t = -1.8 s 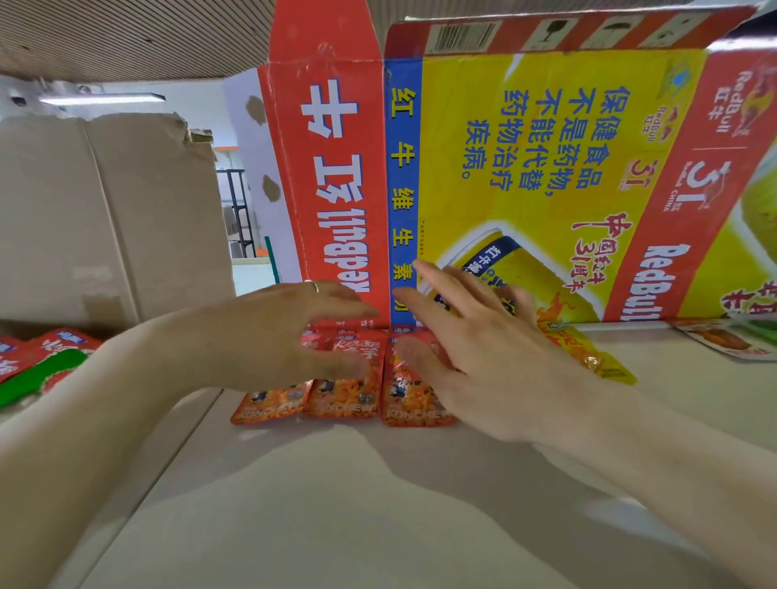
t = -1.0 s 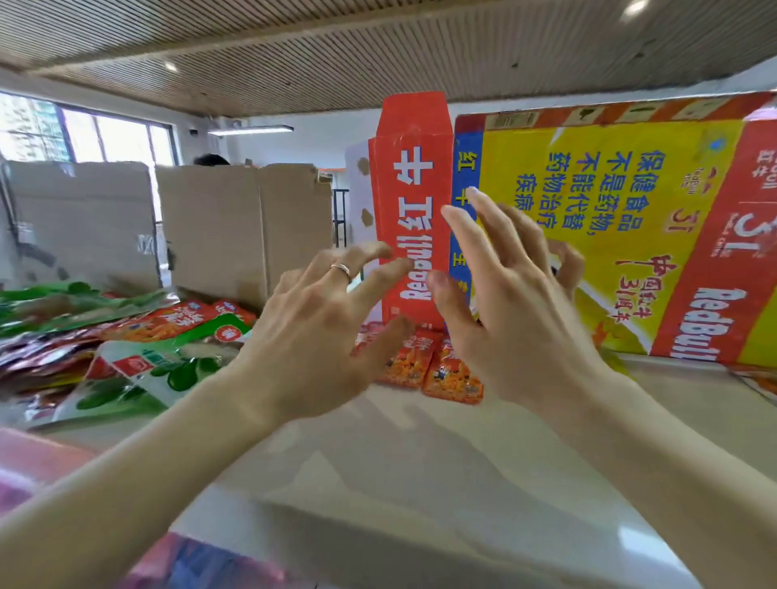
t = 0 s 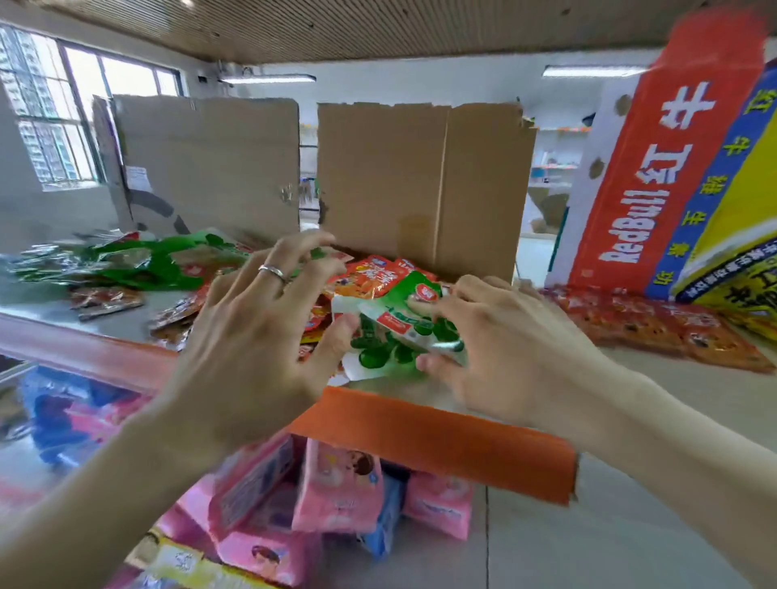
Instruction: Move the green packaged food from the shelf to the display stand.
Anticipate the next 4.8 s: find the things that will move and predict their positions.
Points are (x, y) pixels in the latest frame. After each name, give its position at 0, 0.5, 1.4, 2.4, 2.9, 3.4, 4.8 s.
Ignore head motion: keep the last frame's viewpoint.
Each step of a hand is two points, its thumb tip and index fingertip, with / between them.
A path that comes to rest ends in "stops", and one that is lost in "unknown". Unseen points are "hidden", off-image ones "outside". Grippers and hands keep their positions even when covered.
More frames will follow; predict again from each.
green radish snack pouch: (403, 298) (444, 255) (369, 263) (398, 239) (677, 326) outside outside
left hand: (352, 317)/(344, 273) (312, 312)/(316, 265) (310, 259)/(326, 250) (388, 234)/(386, 263) (650, 283)/(720, 283) unknown
right hand: (409, 350)/(418, 298) (468, 207)/(470, 220) (376, 280)/(405, 331) (422, 285)/(433, 302) outside unknown

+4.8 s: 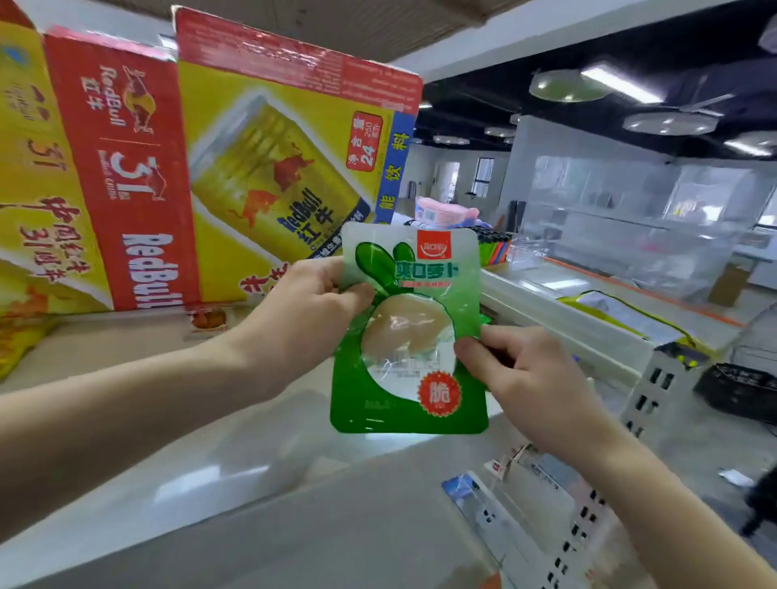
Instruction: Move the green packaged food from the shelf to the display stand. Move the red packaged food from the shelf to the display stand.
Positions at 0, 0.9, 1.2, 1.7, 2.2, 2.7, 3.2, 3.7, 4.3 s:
green radish snack pouch: (409, 329) (465, 266) (452, 312) (461, 322) (466, 323) (464, 327) (482, 324) (482, 324) hidden
left hand: (369, 287)/(392, 297) (419, 234)/(409, 267) (414, 280)/(406, 299) (417, 288)/(400, 303) (445, 285)/(423, 282) (445, 302)/(427, 297) (452, 278)/(428, 260) (348, 350)/(308, 291) unknown
right hand: (455, 339)/(468, 382) (475, 270)/(513, 282) (468, 302)/(499, 296) (478, 310)/(498, 301) (465, 316)/(476, 298) (471, 337)/(445, 305) (487, 299)/(453, 261) (395, 344)/(350, 261) unknown

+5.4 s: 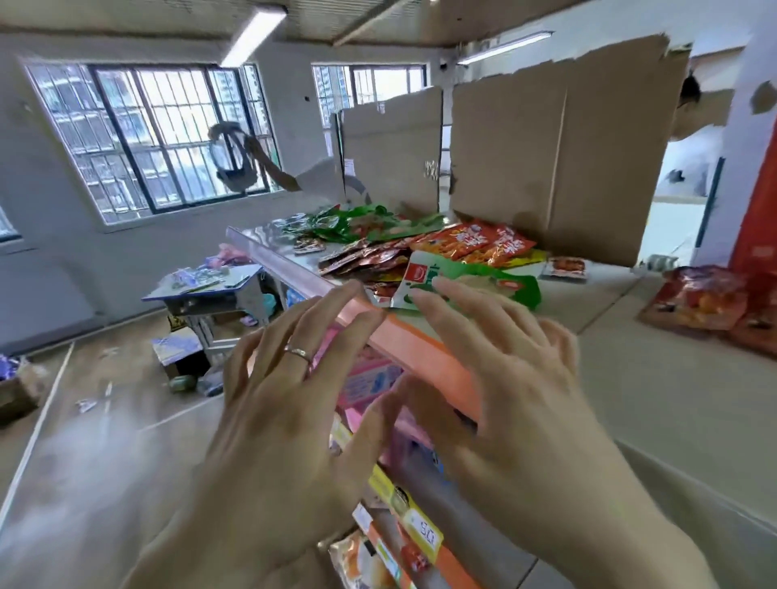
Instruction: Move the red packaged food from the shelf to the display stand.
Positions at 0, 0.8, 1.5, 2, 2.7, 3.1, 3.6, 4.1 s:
left hand: (388, 400)/(377, 318) (273, 322)/(274, 272) (162, 302)/(176, 270) (194, 292)/(207, 266) (221, 243)/(233, 228) (233, 232)/(249, 219) (237, 229)/(258, 226) (238, 229)/(259, 227)
right hand: (402, 382)/(403, 292) (299, 311)/(297, 272) (182, 299)/(201, 257) (196, 292)/(224, 254) (236, 244)/(257, 222) (247, 235)/(270, 221) (297, 240)/(308, 238) (293, 248)/(321, 239)

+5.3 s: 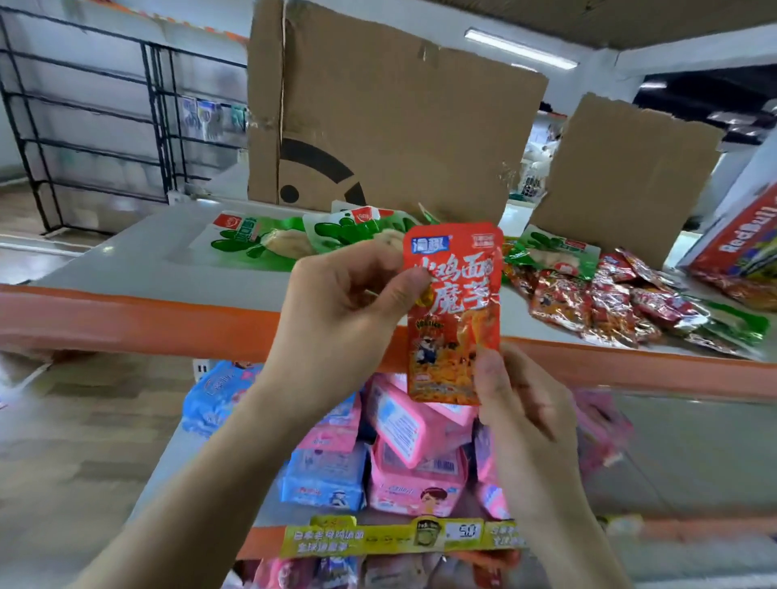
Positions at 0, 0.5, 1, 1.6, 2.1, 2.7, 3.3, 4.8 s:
red konjac snack packet: (453, 313) (609, 367) outside outside outside outside outside (757, 310)
left hand: (428, 274)/(429, 289) (605, 319)/(583, 341) outside outside outside outside outside (732, 284)/(711, 290)
right hand: (482, 354)/(454, 375) (643, 432)/(604, 447) outside outside outside outside outside outside

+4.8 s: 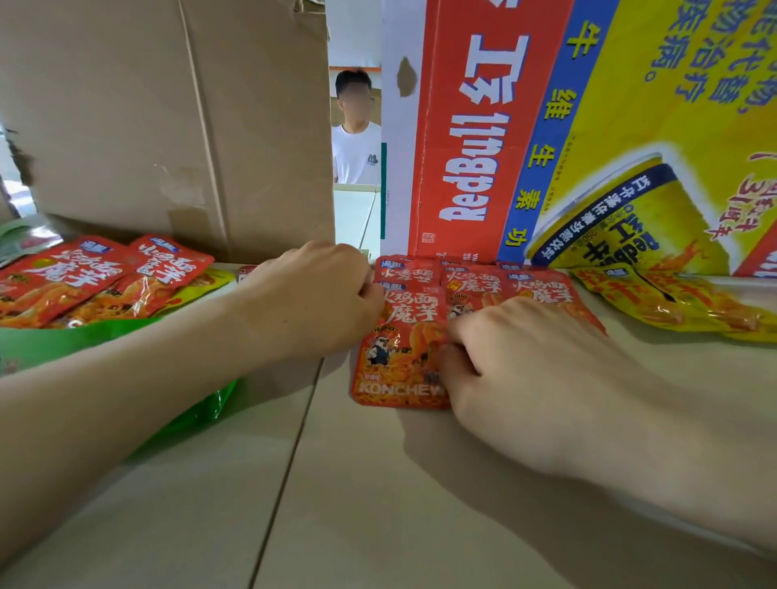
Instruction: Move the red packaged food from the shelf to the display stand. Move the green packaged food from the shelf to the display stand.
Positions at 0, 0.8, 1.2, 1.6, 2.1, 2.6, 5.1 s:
red konjac snack packet: (402, 346) (403, 345) (405, 344) (394, 363) stops
left hand: (399, 286)/(361, 302) (403, 294)/(362, 309) (405, 263)/(362, 297) (558, 162)/(509, 81) outside/(110, 91) outside unknown
right hand: (436, 352)/(461, 378) (412, 343)/(453, 368) (433, 292)/(477, 328) (578, 144)/(567, 94) (104, 212)/outside unknown

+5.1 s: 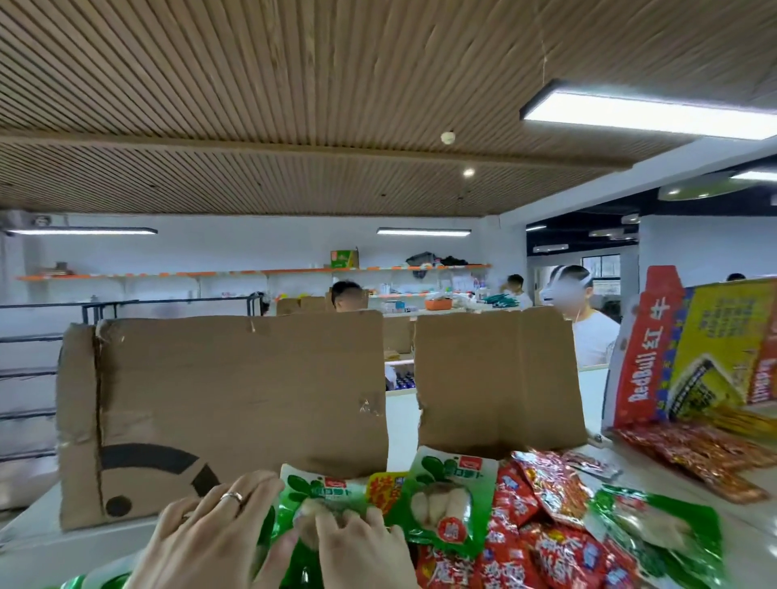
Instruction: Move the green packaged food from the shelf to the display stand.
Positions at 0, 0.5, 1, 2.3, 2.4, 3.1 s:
green radish snack pouch: (318, 510) (312, 513) (312, 483) outside outside outside

